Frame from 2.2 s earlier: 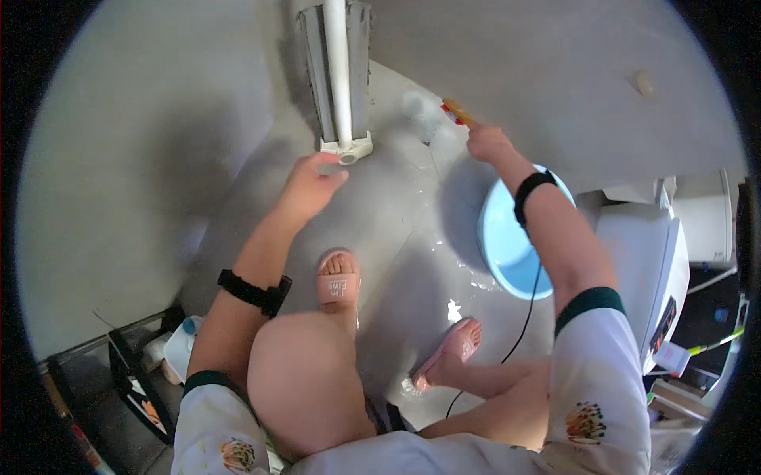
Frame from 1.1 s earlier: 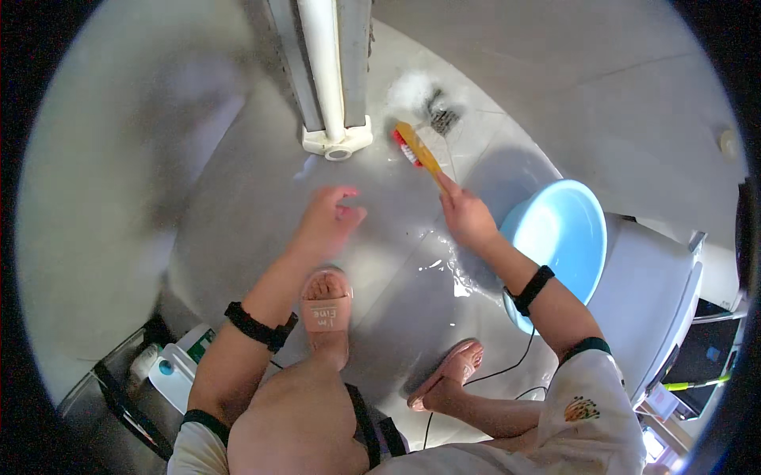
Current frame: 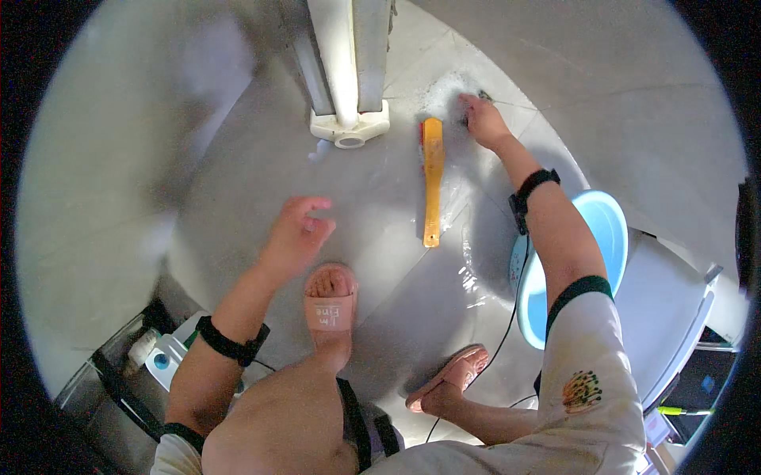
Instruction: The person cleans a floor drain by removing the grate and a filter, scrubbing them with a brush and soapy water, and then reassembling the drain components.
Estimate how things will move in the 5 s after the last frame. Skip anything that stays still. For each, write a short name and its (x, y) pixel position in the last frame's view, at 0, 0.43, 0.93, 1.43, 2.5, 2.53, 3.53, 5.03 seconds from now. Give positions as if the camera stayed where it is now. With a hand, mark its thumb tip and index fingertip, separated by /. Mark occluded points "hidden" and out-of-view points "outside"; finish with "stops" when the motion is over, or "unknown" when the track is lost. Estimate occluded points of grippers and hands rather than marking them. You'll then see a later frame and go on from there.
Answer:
yellow scrub brush with red and white bristles: (433, 176) (433, 176) (433, 176) (433, 176) (433, 176) (421, 186) (380, 217) (345, 226)
left hand: (327, 224)/(323, 204) (324, 227)/(321, 206) (323, 227)/(320, 206) (324, 231)/(324, 210) (326, 233)/(323, 214) (328, 233)/(325, 214) (372, 226)/(374, 195) (337, 242)/(332, 219)
right hand: (463, 110)/(458, 102) (469, 108)/(454, 85) (465, 90)/(451, 81) (475, 102)/(456, 90) (429, 103)/(442, 89) (422, 128)/(436, 113) (430, 153)/(424, 147) (456, 104)/(453, 102)

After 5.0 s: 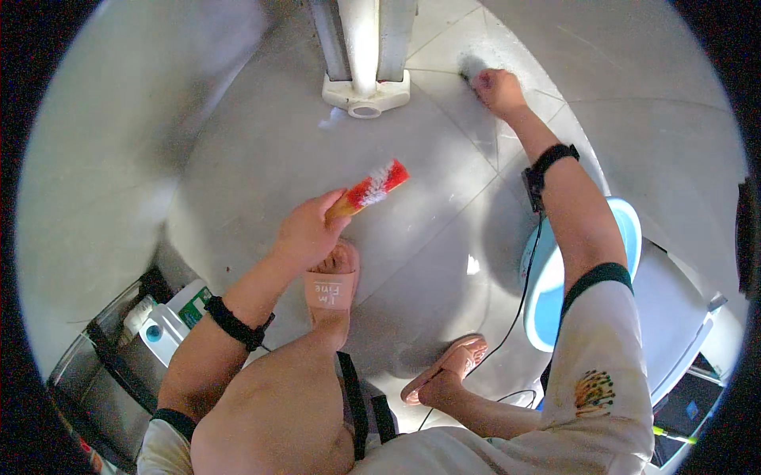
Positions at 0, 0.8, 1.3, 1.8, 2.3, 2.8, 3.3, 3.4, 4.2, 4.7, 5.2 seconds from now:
right hand: (483, 83)/(479, 81) (465, 111)/(458, 101) (465, 104)/(464, 82) (492, 69)/(498, 62) (468, 93)/(460, 81) (461, 121)/(449, 106) (473, 94)/(474, 74) (469, 111)/(465, 91) (461, 128)/(460, 126) (476, 82)/(476, 82) (573, 229)/(573, 211)

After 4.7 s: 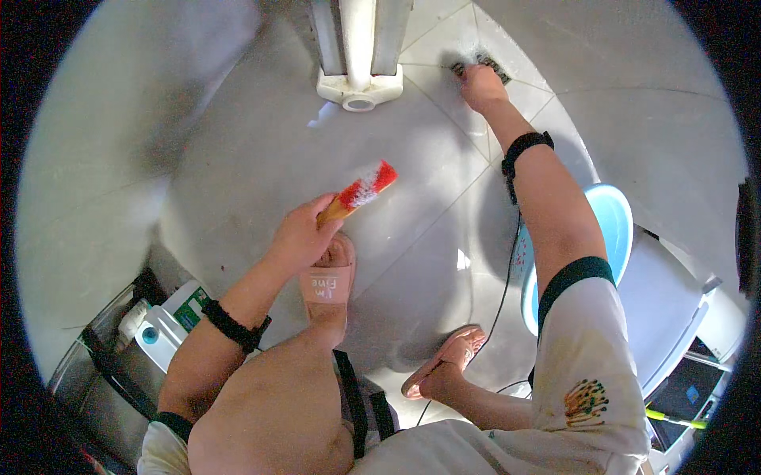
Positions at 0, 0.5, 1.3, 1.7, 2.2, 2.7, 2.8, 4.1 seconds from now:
yellow scrub brush with red and white bristles: (345, 203) (362, 200) (382, 180) (393, 182) (399, 185) (402, 179) (401, 179) (332, 183)
left hand: (336, 218)/(335, 194) (349, 217)/(349, 191) (363, 201)/(363, 178) (380, 205)/(379, 180) (387, 207)/(383, 181) (389, 202)/(383, 174) (395, 202)/(385, 175) (328, 204)/(321, 182)
right hand: (467, 76)/(467, 76) (567, 215)/(566, 198) (732, 279)/(736, 272) (722, 261)/(726, 260) (729, 273)/(727, 269) (688, 305)/(684, 299) (655, 298)/(649, 285) (481, 78)/(486, 83)

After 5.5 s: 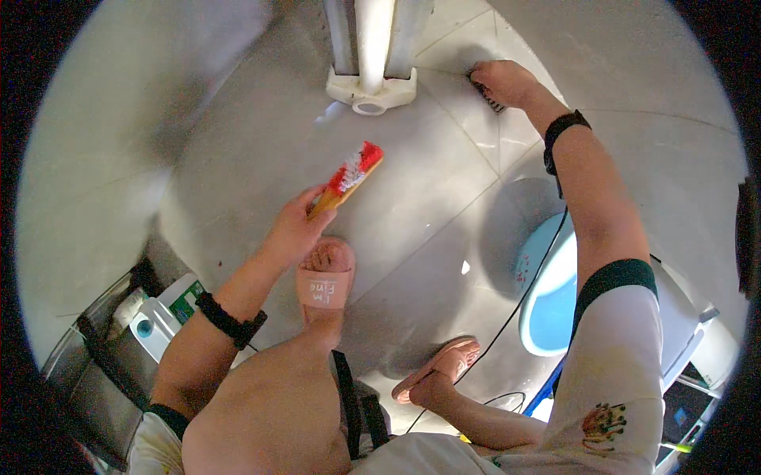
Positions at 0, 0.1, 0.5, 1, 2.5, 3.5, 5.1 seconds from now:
yellow scrub brush with red and white bristles: (337, 190) (334, 189) (330, 186) (332, 183) (336, 184) (441, 139) (408, 168)
left hand: (331, 209)/(325, 188) (330, 208)/(323, 187) (325, 206)/(319, 184) (322, 203)/(316, 182) (333, 203)/(327, 181) (436, 137)/(436, 116) (493, 97)/(476, 66)
right hand: (489, 86)/(481, 76) (489, 85)/(483, 76) (484, 79)/(478, 72) (485, 69)/(477, 63) (487, 73)/(477, 68) (529, 103)/(537, 101) (480, 183)/(508, 173)

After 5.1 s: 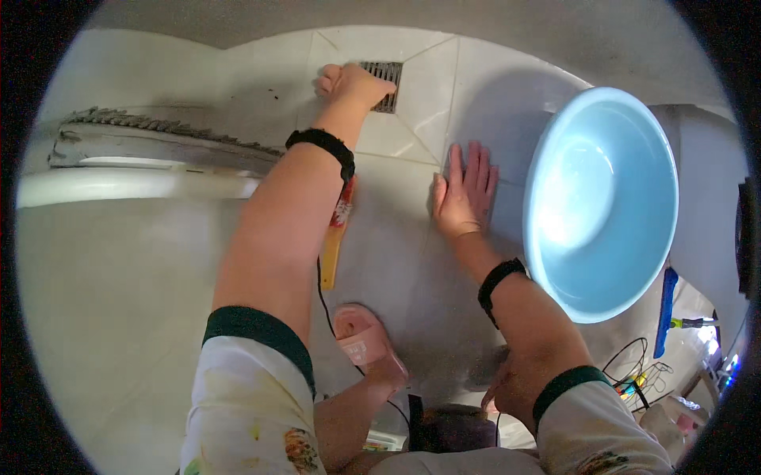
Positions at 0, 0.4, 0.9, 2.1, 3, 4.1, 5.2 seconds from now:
square metal drain grate: (379, 87) (381, 87) (380, 86) (320, 232) (349, 227) (338, 227) (353, 230)
round dark drain filter: hidden hidden hidden (374, 83) (405, 144) hidden hidden
left hand: (389, 88)/(355, 75) (391, 85)/(363, 69) (390, 79)/(354, 67) (292, 257)/(296, 248) (319, 265)/(321, 255) (329, 260)/(323, 253) (344, 262)/(340, 249)
right hand: (438, 176)/(457, 144) (439, 175)/(457, 145) (398, 114)/(403, 100) (384, 109)/(376, 88) (418, 142)/(418, 121) unknown

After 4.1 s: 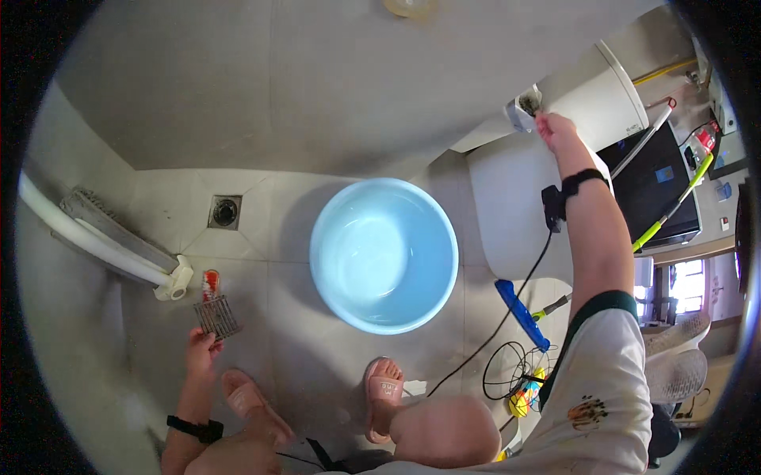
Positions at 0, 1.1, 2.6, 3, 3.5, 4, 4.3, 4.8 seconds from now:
round dark drain filter: (529, 107) (550, 89) (530, 113) (532, 113) (549, 92) (536, 110) stops
right hand: (548, 95)/(548, 100) (552, 103)/(553, 105) (547, 110)/(545, 102) (549, 111)/(547, 104) (553, 104)/(553, 106) (546, 111)/(543, 111) stops

